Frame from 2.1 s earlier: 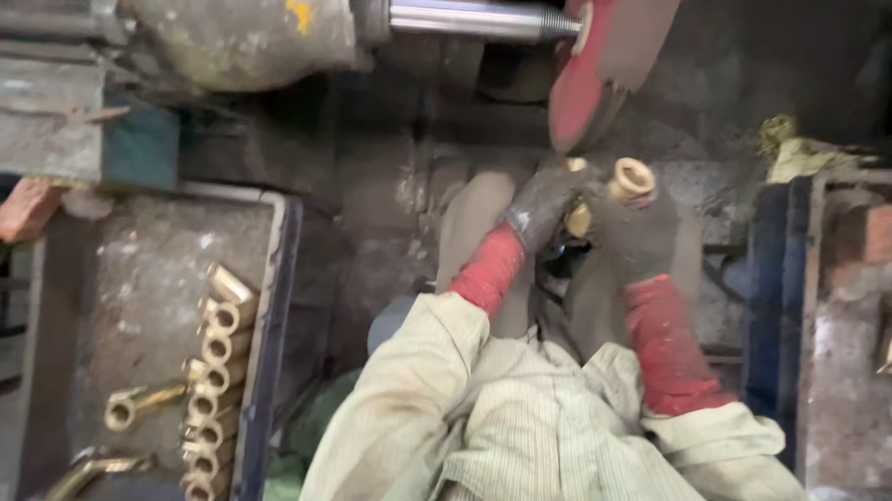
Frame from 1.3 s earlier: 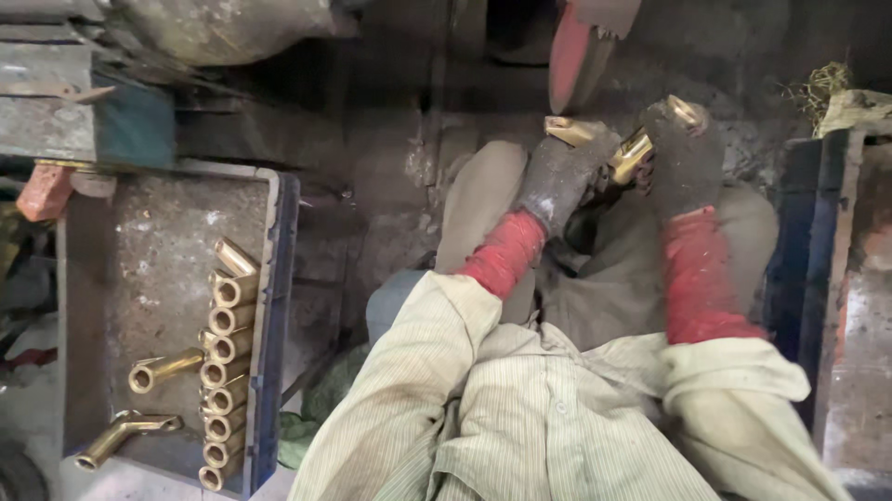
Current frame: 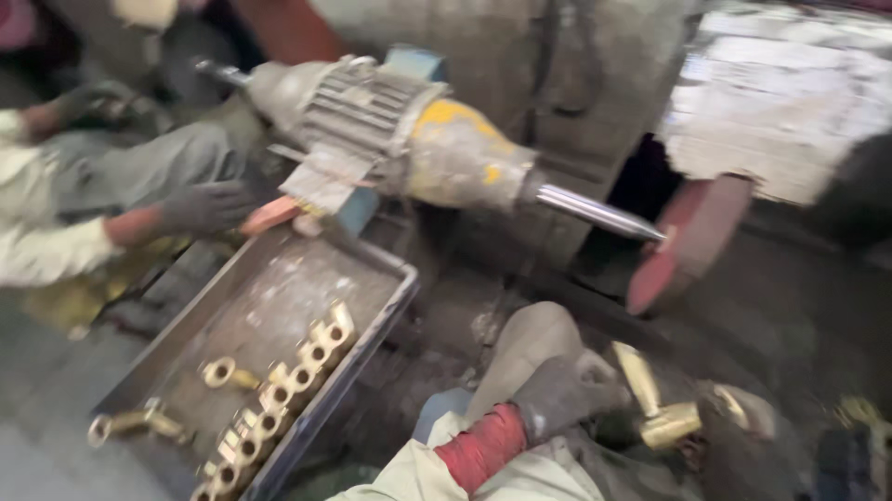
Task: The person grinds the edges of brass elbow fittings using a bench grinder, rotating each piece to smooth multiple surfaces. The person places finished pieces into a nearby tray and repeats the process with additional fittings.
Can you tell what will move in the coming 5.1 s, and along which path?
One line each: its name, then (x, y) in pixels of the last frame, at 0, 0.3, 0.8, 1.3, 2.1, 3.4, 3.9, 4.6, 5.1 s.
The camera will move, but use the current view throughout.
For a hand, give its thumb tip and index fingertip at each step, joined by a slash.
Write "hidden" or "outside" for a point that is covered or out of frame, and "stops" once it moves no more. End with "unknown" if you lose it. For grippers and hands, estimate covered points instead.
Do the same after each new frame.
brass elbow fitting: (666, 415) (626, 392) (629, 454) (646, 455) (610, 380) (587, 322) (624, 379) (633, 381) (628, 337)
orange polishing compound block: outside outside outside outside outside outside outside outside (781, 423)
dirty pink rag: hidden hidden outside (674, 483) (614, 424) (593, 353) (619, 419) hidden hidden
left hand: (626, 410)/(624, 401) (619, 453)/(625, 421) (611, 461)/(635, 435) (609, 484)/(652, 432) (596, 390)/(594, 348) (592, 311)/(581, 313) (607, 392)/(607, 344) (622, 390)/(622, 345) (622, 342)/(614, 314)
right hand: (704, 389)/(699, 380) (641, 354)/(645, 350) (738, 480)/(743, 469) (763, 458)/(776, 453) (624, 406)/(620, 386) (611, 318)/(604, 336) (631, 411)/(643, 371) (745, 454)/(750, 440) unknown

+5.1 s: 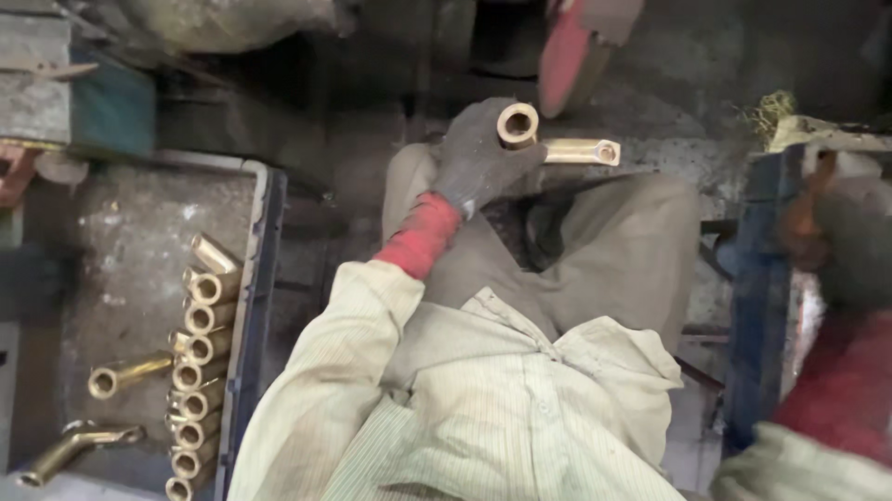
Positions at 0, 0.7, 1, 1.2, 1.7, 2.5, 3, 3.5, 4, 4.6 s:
brass elbow fitting: (546, 142) (535, 125) (521, 129) (530, 174) (604, 236) (560, 248) (588, 264) (619, 302) (600, 149) (600, 148)
orange polishing compound block: (721, 183) (558, 155) (574, 154) (714, 183) (865, 191) (857, 199) stops
dirty pink rag: hidden (546, 195) (561, 197) (693, 241) (648, 262) (566, 302) (549, 283) (530, 263) (541, 175) (554, 179)
left hand: (541, 151)/(524, 117) (534, 133)/(515, 103) (522, 136)/(502, 102) (525, 188)/(506, 151) (588, 249)/(582, 194) (555, 269)/(537, 236) (474, 247)/(465, 218) (521, 203)/(545, 188) (525, 125)/(544, 120) (524, 122)/(537, 129)

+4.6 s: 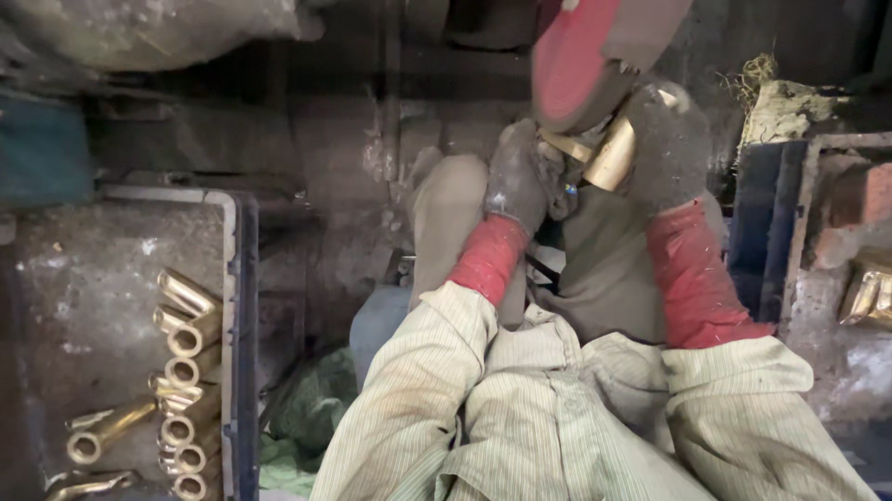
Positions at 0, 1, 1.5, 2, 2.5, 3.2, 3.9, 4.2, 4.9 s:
brass elbow fitting: (605, 150) (588, 224) (563, 297) (597, 357) (514, 157) (499, 134) (512, 131) (516, 126) (595, 284)
dirty pink rag: (556, 184) (517, 204) (578, 264) (655, 340) (547, 184) (528, 169) (538, 171) (546, 170) (643, 261)
left hand: (522, 123)/(536, 131) (512, 171)/(520, 156) (586, 348)/(579, 306) (597, 426)/(601, 339) (550, 157)/(520, 146) (527, 120)/(501, 121) (537, 110)/(515, 115) (537, 103)/(521, 109) (600, 331)/(597, 290)
right hand: (641, 104)/(638, 94) (631, 194)/(626, 183) (557, 333)/(568, 302) (727, 276)/(660, 263) (581, 121)/(554, 151) (568, 114)/(546, 151) (576, 117)/(551, 131) (575, 127)/(552, 126) (697, 186)/(647, 183)

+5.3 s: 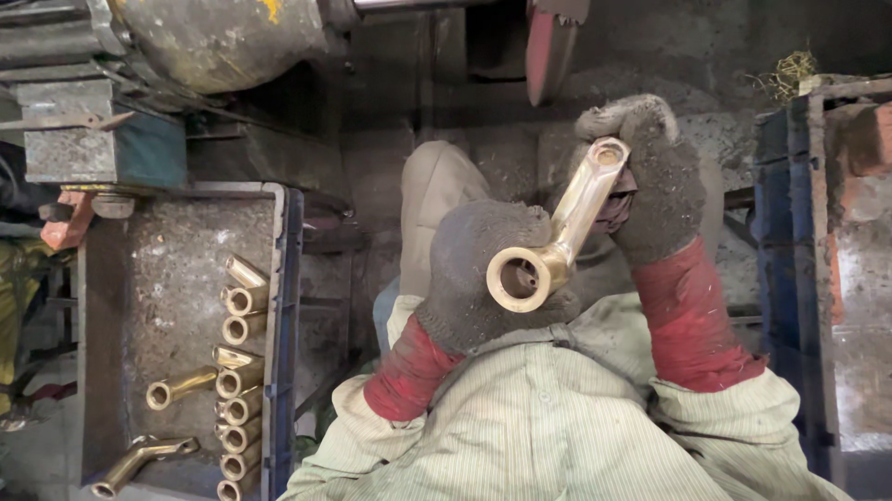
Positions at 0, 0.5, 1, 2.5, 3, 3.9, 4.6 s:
brass elbow fitting: (560, 244) (516, 157) (496, 119) (581, 231) (577, 239) (501, 115) (539, 157)
dirty pink rag: (615, 206) (563, 173) (532, 154) (640, 199) (636, 202) (535, 153) (589, 174)
left hand: (568, 282)/(546, 229) (529, 144)/(511, 133) (502, 89)/(494, 109) (596, 292)/(570, 217) (587, 305)/(563, 229) (505, 80)/(501, 104) (532, 134)/(526, 124)
right hand: (652, 116)/(616, 123) (590, 104)/(563, 123) (565, 96)/(536, 128) (678, 110)/(640, 120) (669, 112)/(637, 120) (563, 90)/(549, 127) (624, 101)/(599, 121)

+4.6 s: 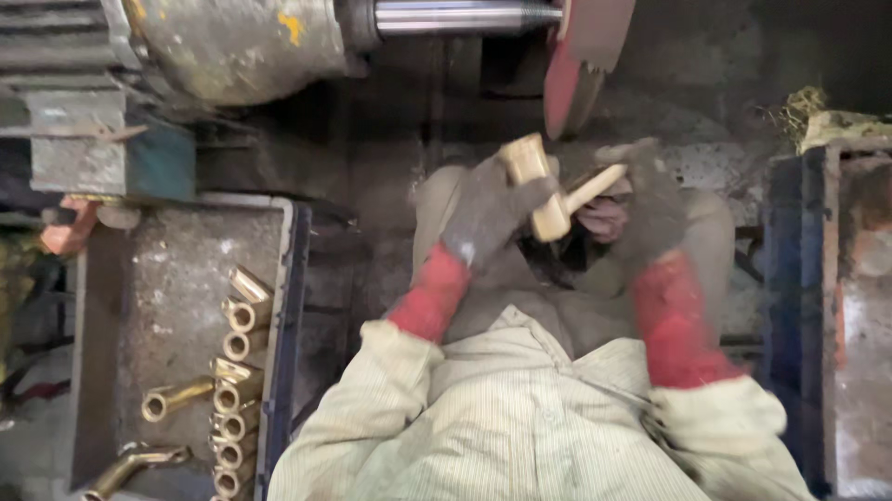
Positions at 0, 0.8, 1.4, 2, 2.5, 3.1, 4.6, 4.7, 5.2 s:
brass elbow fitting: (553, 198) (572, 259) (559, 149) (553, 155) (554, 155) (527, 165) (504, 154) (506, 155) (555, 203)
dirty pink rag: (602, 216) (638, 307) (602, 199) (593, 200) (590, 199) (565, 202) (542, 193) (544, 193) hidden
left hand: (550, 179)/(543, 165) (578, 291)/(551, 229) (553, 113)/(549, 105) (544, 108)/(543, 105) (548, 106)/(545, 110) (526, 137)/(513, 120) (504, 109)/(497, 108) (509, 110)/(499, 111) (545, 171)/(541, 161)
right hand: (643, 148)/(615, 163) (707, 229)/(677, 205) (637, 137)/(623, 121) (629, 150)/(619, 130) (628, 149)/(616, 133) (599, 154)/(598, 124) (575, 151)/(576, 120) (578, 150)/(580, 123) (643, 142)/(640, 134)

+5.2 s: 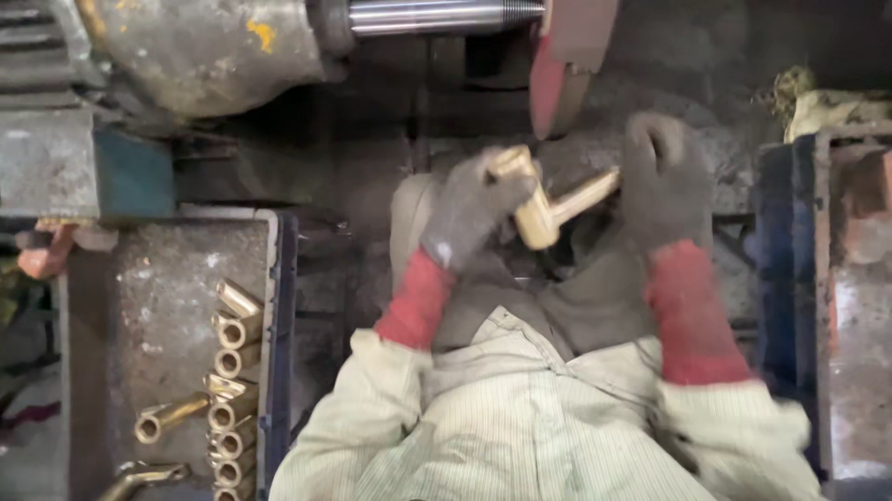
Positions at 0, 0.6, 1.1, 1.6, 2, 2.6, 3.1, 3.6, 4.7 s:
brass elbow fitting: (544, 206) (577, 275) (630, 310) (605, 149) (579, 155) (579, 158) (580, 158) (564, 150) (562, 156)
dirty pink rag: hidden hidden hidden (527, 211) (525, 200) (530, 200) (534, 194) hidden hidden
left hand: (531, 176)/(527, 163) (458, 247)/(446, 227) (484, 219)/(510, 217) (521, 132)/(532, 138) (505, 136)/(517, 148) (505, 132)/(518, 147) (511, 141)/(522, 155) (490, 144)/(490, 146) (495, 149)/(497, 146)
right hand: (630, 141)/(627, 131) (556, 305)/(581, 277) (632, 318)/(650, 265) (633, 102)/(637, 90) (611, 106)/(613, 94) (617, 101)/(612, 97) (603, 111)/(605, 91) (611, 104)/(599, 95) (600, 102)/(589, 102)

